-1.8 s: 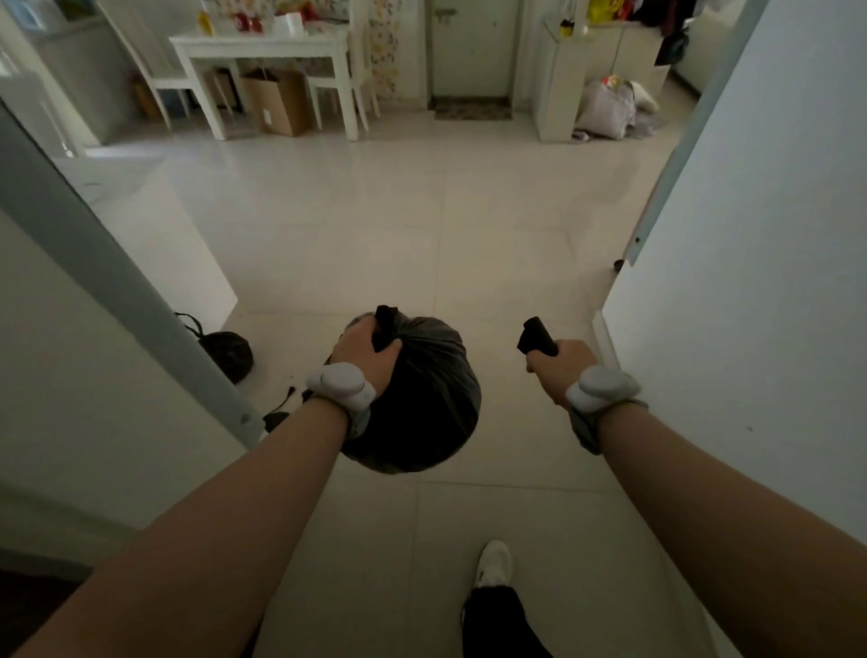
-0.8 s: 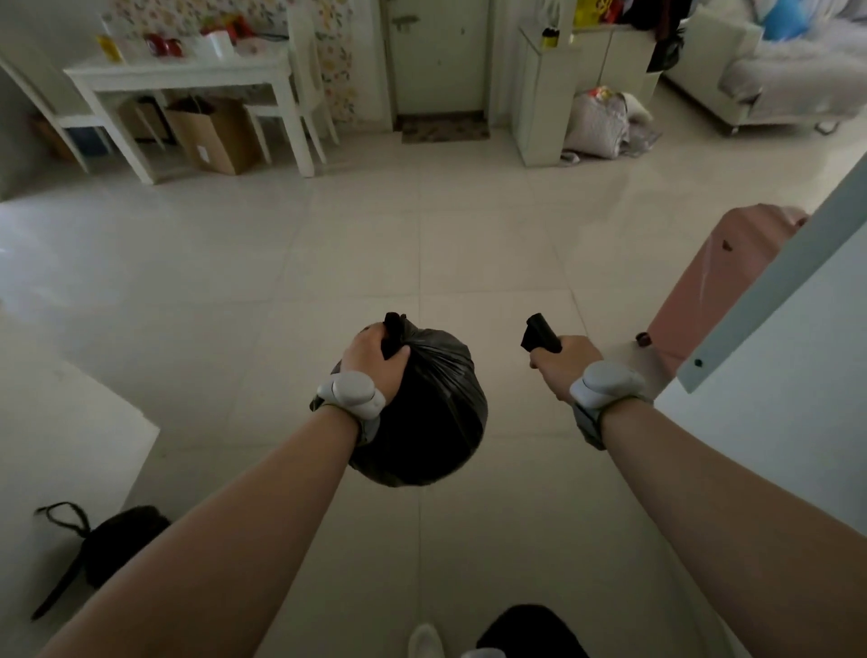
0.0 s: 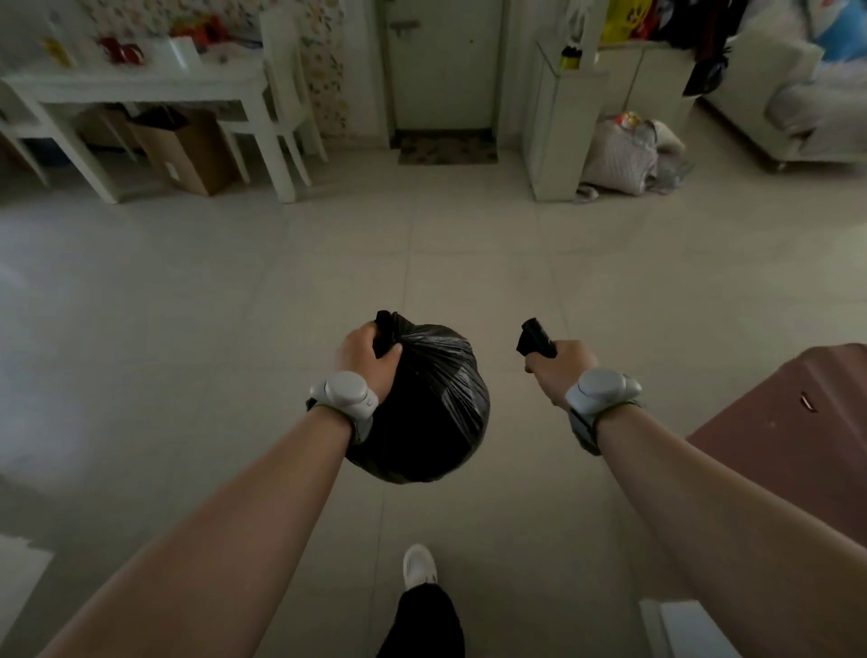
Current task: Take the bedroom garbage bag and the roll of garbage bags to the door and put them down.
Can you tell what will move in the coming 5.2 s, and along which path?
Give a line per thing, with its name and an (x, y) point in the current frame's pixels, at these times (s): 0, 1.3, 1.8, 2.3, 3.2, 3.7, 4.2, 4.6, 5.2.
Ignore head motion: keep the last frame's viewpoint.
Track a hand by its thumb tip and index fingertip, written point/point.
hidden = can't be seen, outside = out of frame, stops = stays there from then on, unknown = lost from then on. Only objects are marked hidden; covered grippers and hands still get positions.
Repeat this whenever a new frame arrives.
full black garbage bag: (423, 404) (487, 124) (475, 85) (492, 68) (481, 63) (496, 90) (502, 137) (507, 153) (507, 131)
roll of black garbage bags: (536, 342) (542, 107) (525, 80) (531, 60) (517, 64) (524, 87) (519, 134) (520, 149) (515, 103)
left hand: (399, 343)/(389, 333) (472, 109)/(466, 110) (472, 76)/(465, 78) (484, 59)/(480, 61) (481, 62)/(477, 67) (493, 94)/(490, 93) (502, 138)/(499, 139) (504, 155)/(504, 159) (498, 106)/(498, 110)
right hand: (529, 356)/(535, 377) (537, 114)/(537, 126) (521, 84)/(520, 96) (529, 63)/(528, 72) (514, 67)/(515, 70) (523, 90)/(523, 88) (518, 138)/(517, 135) (518, 152)/(518, 150) (511, 106)/(511, 104)

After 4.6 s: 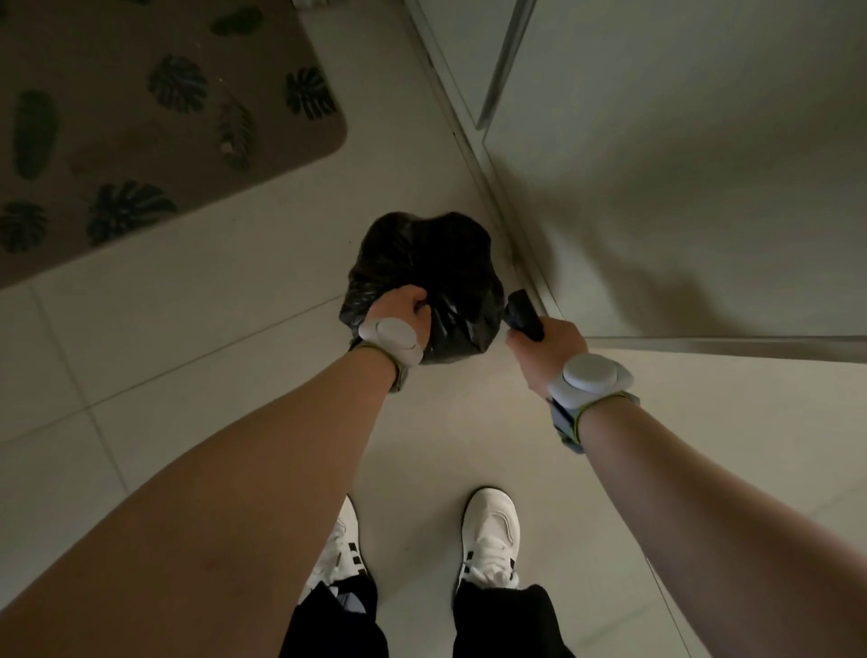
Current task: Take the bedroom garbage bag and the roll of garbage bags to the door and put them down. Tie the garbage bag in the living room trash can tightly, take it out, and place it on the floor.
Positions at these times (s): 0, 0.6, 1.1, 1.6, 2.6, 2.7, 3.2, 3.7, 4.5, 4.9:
full black garbage bag: (431, 279) (445, 322) (445, 322) (445, 322) hidden hidden hidden hidden hidden hidden
roll of black garbage bags: (524, 316) (564, 305) hidden hidden hidden hidden hidden hidden hidden hidden
left hand: (426, 303)/(422, 292) (302, 312)/(313, 267) unknown
right hand: (514, 332)/(522, 351) (516, 343)/(549, 423) unknown

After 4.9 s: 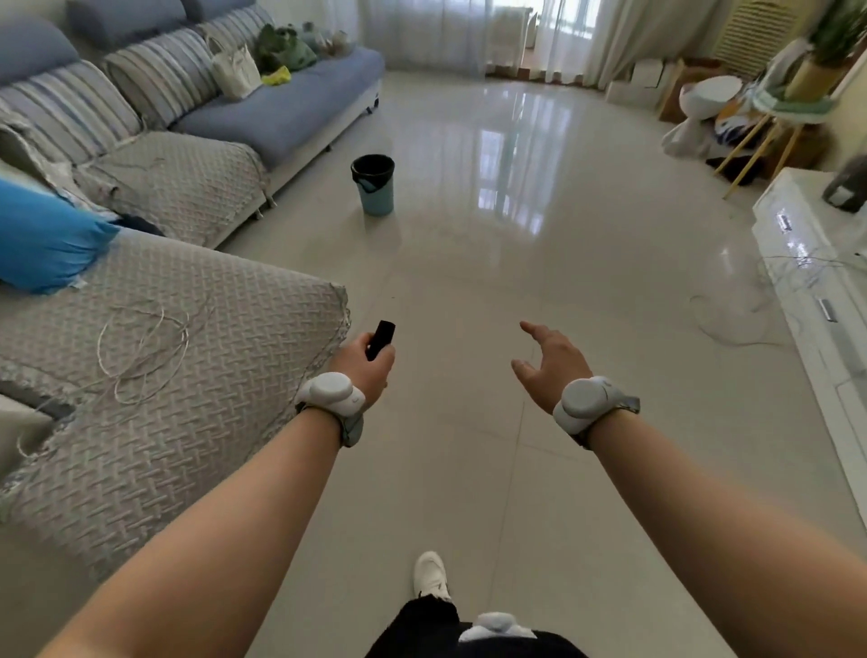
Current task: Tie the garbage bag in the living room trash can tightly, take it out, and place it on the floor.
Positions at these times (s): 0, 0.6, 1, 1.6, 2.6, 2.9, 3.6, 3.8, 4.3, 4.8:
roll of black garbage bags: (379, 342) (424, 191) (419, 151) (395, 102) (371, 89) (364, 95) (384, 144) (390, 172) (387, 226) (385, 234)
left hand: (390, 344)/(390, 351) (433, 187)/(430, 188) (427, 145)/(424, 149) (401, 95)/(398, 100) (375, 82)/(375, 88) (367, 87)/(367, 92) (387, 135)/(384, 140) (392, 163)/(389, 168) (389, 220)/(388, 224) (383, 227)/(382, 233)
right hand: (514, 357)/(522, 319) (515, 189)/(519, 170) (491, 138)/(490, 126) (450, 91)/(449, 82) (406, 67)/(401, 65) (395, 76)/(390, 75) (399, 117)/(391, 118) (400, 147)/(392, 148) (395, 204)/(386, 205) (389, 207)/(380, 207)

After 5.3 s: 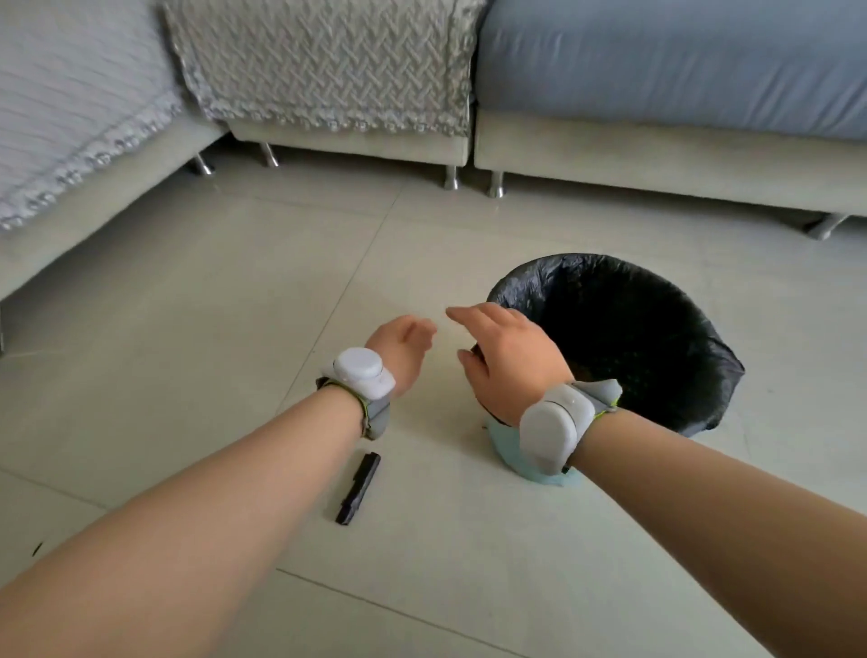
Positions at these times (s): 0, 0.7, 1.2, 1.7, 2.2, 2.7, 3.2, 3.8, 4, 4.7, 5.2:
black bin liner with handles: (623, 339) (623, 339) (583, 352) (608, 358) (616, 361) (597, 346) (612, 345) (635, 346) (608, 349) (605, 362) (614, 367)
left hand: (439, 321)/(440, 336) (468, 321)/(481, 343) (469, 367)/(479, 367) (495, 345)/(512, 381) (505, 379)/(513, 386) (449, 314)/(454, 320) (498, 192)/(510, 187) (646, 260)/(630, 257) (612, 222)/(632, 255) (600, 228)/(624, 262) (608, 236)/(626, 270)
right hand: (460, 345)/(446, 302) (710, 348)/(687, 337) (692, 406)/(694, 411) (731, 361)/(739, 378) (722, 364)/(709, 351) (720, 304)/(720, 299) (727, 190)/(709, 163) (644, 185)/(656, 159) (650, 182)/(627, 157) (579, 273)/(592, 251) (599, 259)/(598, 265)

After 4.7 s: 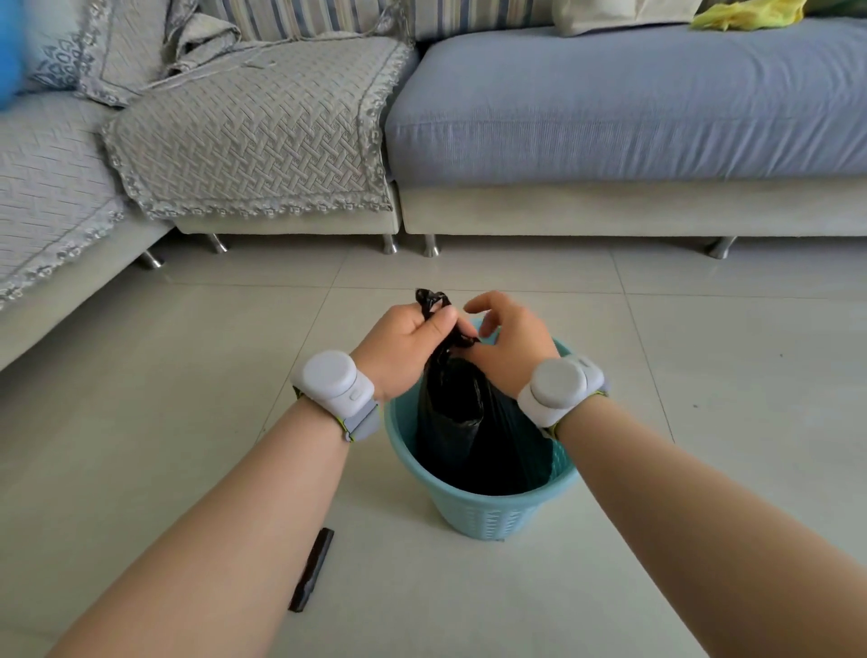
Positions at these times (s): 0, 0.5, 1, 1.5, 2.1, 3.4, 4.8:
black bin liner with handles: (477, 423) (481, 427) (480, 430) (486, 440) stops
left hand: (453, 309)/(477, 334) (455, 317)/(478, 341) (400, 370)/(407, 401) (375, 383)/(376, 412) (444, 345)/(459, 323) (468, 366)/(480, 408) (458, 383)/(460, 382)
right hand: (454, 343)/(463, 322) (465, 330)/(463, 336) (546, 322)/(536, 353) (524, 344)/(537, 368) (468, 349)/(470, 356) (508, 365)/(506, 366) (473, 389)/(471, 402)

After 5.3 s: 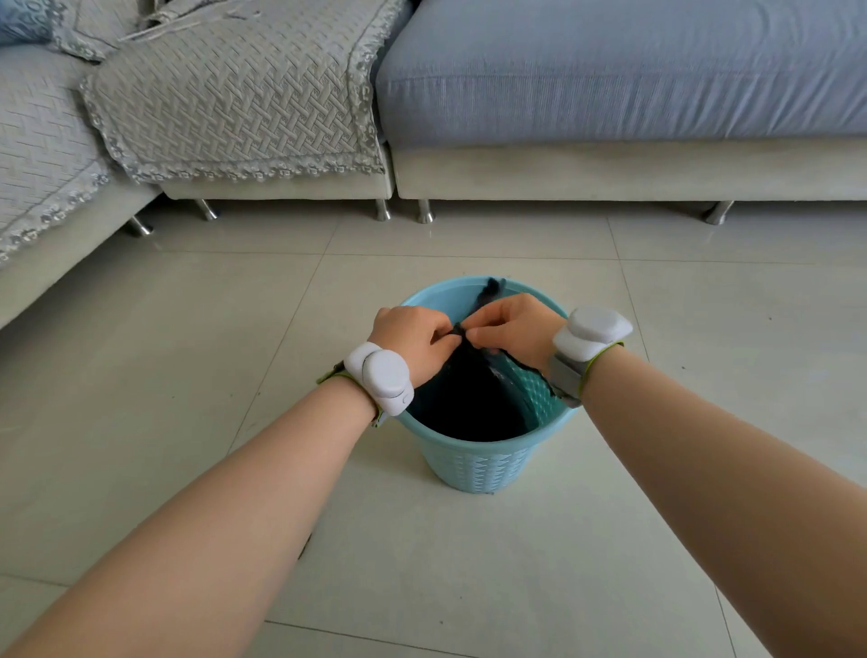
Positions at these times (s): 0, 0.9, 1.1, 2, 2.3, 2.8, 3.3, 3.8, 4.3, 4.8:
left hand: (455, 332)/(440, 351) (428, 334)/(430, 352) (435, 334)/(438, 344) (453, 322)/(467, 341) (455, 324)/(467, 339) (446, 318)/(457, 333) (446, 317)/(459, 336) (436, 312)/(446, 333) (447, 340)/(438, 324) (445, 333)/(447, 329)
right hand: (469, 335)/(461, 331) (492, 331)/(493, 337) (495, 326)/(498, 334) (476, 324)/(459, 313) (466, 338)/(469, 335) (463, 339)/(466, 324) (458, 340)/(458, 328) (451, 345)/(452, 327) (461, 330)/(452, 327) (459, 332)/(456, 342)

